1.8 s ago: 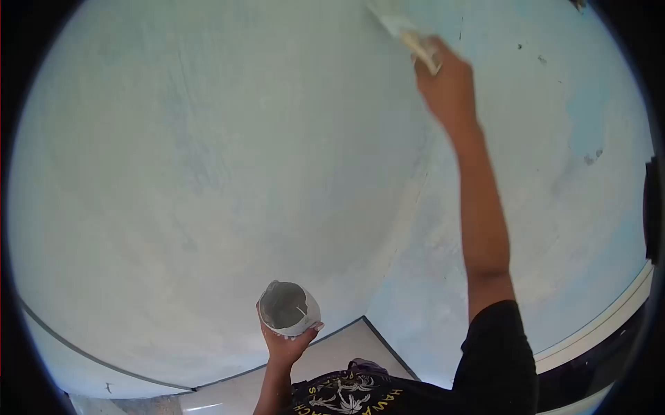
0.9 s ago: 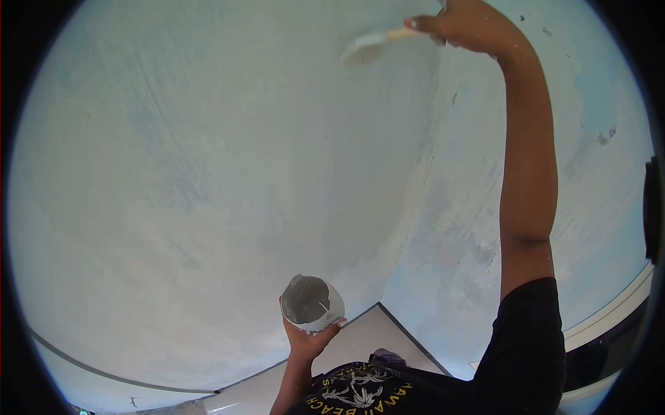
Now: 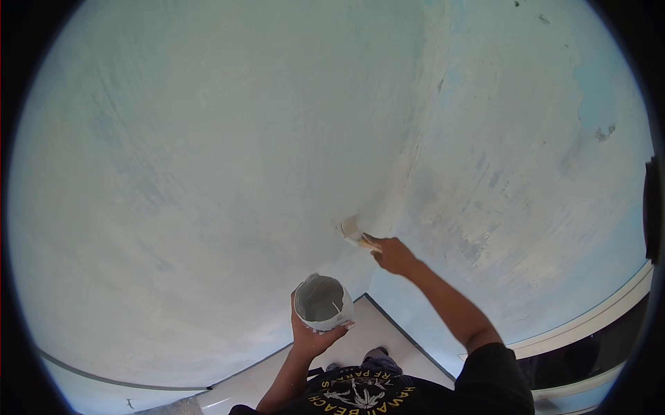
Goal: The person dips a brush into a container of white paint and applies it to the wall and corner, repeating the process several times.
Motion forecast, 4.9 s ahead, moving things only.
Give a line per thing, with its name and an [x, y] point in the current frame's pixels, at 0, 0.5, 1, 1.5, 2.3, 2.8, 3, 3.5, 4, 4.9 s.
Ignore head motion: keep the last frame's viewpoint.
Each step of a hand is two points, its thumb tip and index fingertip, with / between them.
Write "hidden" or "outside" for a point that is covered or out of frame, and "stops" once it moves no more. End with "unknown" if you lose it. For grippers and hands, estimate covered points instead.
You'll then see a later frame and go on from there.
white plastic paint container: [323, 302] [308, 302] [304, 303] [290, 332] [309, 332] [312, 332] [309, 332] [308, 328] [316, 324] [313, 320]
wooden paintbrush with orange tip: [361, 239] [356, 213] [351, 185] [329, 300] [340, 316] [331, 311] [328, 317] [334, 324] [348, 301] [355, 290]
left hand: [349, 325]/[315, 285] [338, 316]/[296, 288] [335, 316]/[296, 293] [315, 338]/[264, 317] [316, 345]/[290, 314] [328, 343]/[287, 313] [328, 341]/[289, 312] [330, 339]/[296, 307] [332, 337]/[296, 306] [334, 333]/[295, 303]
right hand: [373, 254]/[366, 233] [471, 16]/outside [361, 213]/[357, 185] [346, 306]/[340, 306] [373, 311]/[365, 304] [343, 308]/[340, 297] [343, 318]/[333, 308] [342, 326]/[327, 318] [364, 310]/[359, 297] [393, 272]/[392, 267]

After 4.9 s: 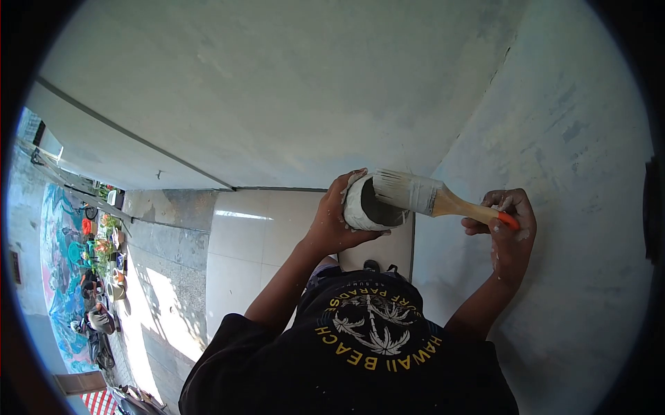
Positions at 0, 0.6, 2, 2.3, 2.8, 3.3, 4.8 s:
white plastic paint container: [372, 203] [383, 215] [336, 215] [324, 219] [334, 214] [327, 204] [342, 182]
wooden paintbrush with orange tip: [441, 200] [445, 235] [446, 166] [456, 131] [478, 71] [517, 21] [568, 19]
left hand: [385, 234]/[363, 171] [384, 241]/[373, 180] [363, 239]/[322, 187] [354, 241]/[307, 197] [367, 239]/[320, 188] [353, 224]/[321, 185] [365, 208]/[338, 161]
right hand: [498, 214]/[501, 206] [501, 270]/[494, 246] [453, 187]/[443, 185] [460, 144]/[450, 146] [478, 92]/[466, 91] [531, 40]/[512, 42] [576, 42]/[561, 38]

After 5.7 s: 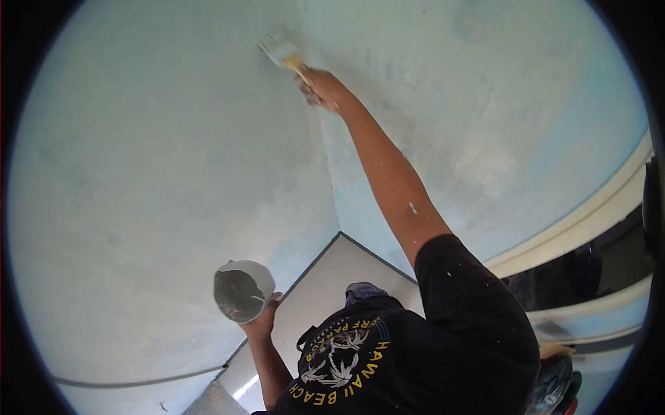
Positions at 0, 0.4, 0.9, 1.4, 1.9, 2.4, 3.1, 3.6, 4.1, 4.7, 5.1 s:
wooden paintbrush with orange tip: [290, 61] [324, 180] outside [340, 31] [337, 157] outside [338, 201] [323, 171] [352, 213] [344, 215] [352, 236]
left hand: [274, 294]/[237, 277] [277, 294]/[233, 280] [282, 292]/[230, 279] [277, 296]/[231, 282] [277, 295]/[233, 279] [276, 291]/[236, 279] [280, 292]/[229, 291] [282, 294]/[231, 297] stops
right hand: [301, 67]/[297, 83] [325, 178]/[329, 190] outside [350, 41]/[344, 59] [342, 156]/[347, 164] outside [338, 203]/[337, 205] [326, 176]/[326, 181] [352, 217]/[355, 217] [346, 219]/[349, 219] [353, 237]/[355, 237]

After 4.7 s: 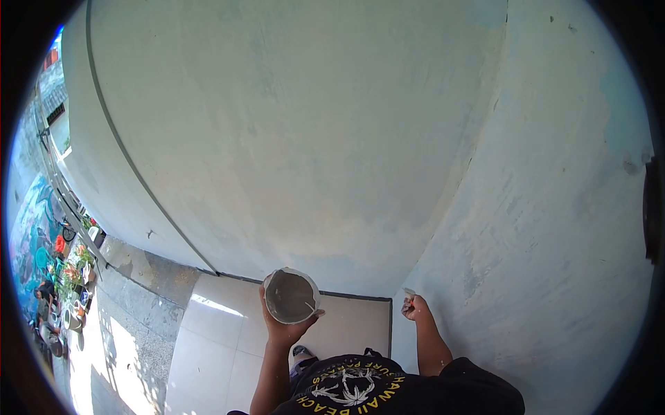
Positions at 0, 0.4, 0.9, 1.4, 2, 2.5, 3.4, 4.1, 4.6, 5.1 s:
wooden paintbrush with orange tip: [409, 294] [401, 313] [400, 321] [447, 169] [437, 193] [421, 237] [417, 259] [500, 82] [461, 169] [463, 202]
left hand: [321, 315]/[277, 280] [320, 315]/[279, 281] [320, 315]/[279, 281] [320, 314]/[279, 277] [320, 315]/[281, 276] [320, 315]/[282, 275] stops
right hand: [408, 298]/[410, 299] [400, 315]/[402, 317] [400, 320]/[400, 321] [452, 172]/[445, 180] [436, 207]/[427, 217] [423, 239]/[418, 247] [420, 256]/[419, 266] [506, 95]/[494, 105] [461, 180]/[449, 195] [467, 201]/[464, 213]

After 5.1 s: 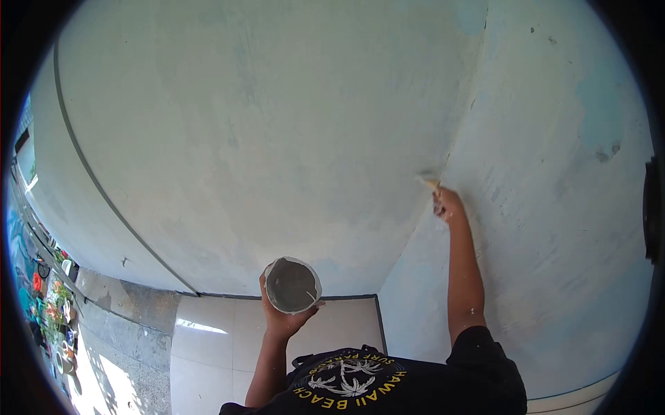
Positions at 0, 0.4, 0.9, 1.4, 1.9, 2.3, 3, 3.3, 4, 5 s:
wooden paintbrush with orange tip: [433, 186] [448, 122] [427, 214] [463, 107] [415, 233] [465, 155] [431, 215] [447, 185] [467, 146] [429, 191]
right hand: [436, 185]/[435, 196] [454, 133]/[446, 147] [431, 216]/[430, 225] [467, 121]/[458, 134] [417, 235]/[420, 245] [466, 168]/[456, 181] [434, 218]/[430, 232] [449, 198]/[440, 211] [468, 163]/[458, 178] [433, 201]/[427, 216]

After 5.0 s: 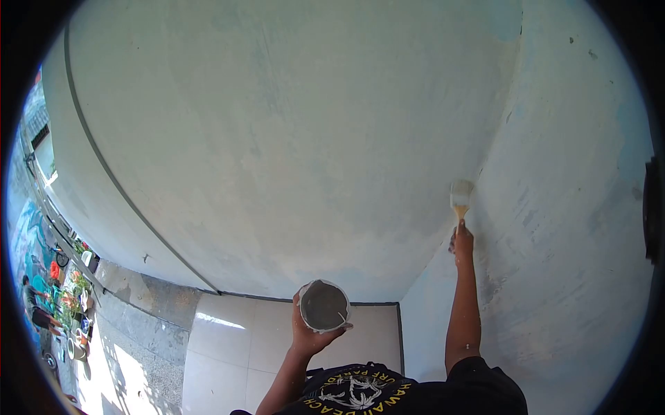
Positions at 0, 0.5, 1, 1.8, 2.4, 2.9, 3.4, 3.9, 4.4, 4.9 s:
wooden paintbrush with orange tip: [460, 207] [465, 206] [435, 257] [435, 261] [467, 182] [433, 255] [474, 184] [425, 271] [467, 183] [446, 241]
right hand: [464, 219]/[456, 233] [471, 212]/[465, 226] [436, 255]/[437, 264] [439, 257]/[437, 269] [467, 193]/[459, 206] [435, 258]/[429, 266] [472, 201]/[462, 209] [427, 272]/[425, 278] [471, 195]/[462, 206] [450, 246]/[445, 256]

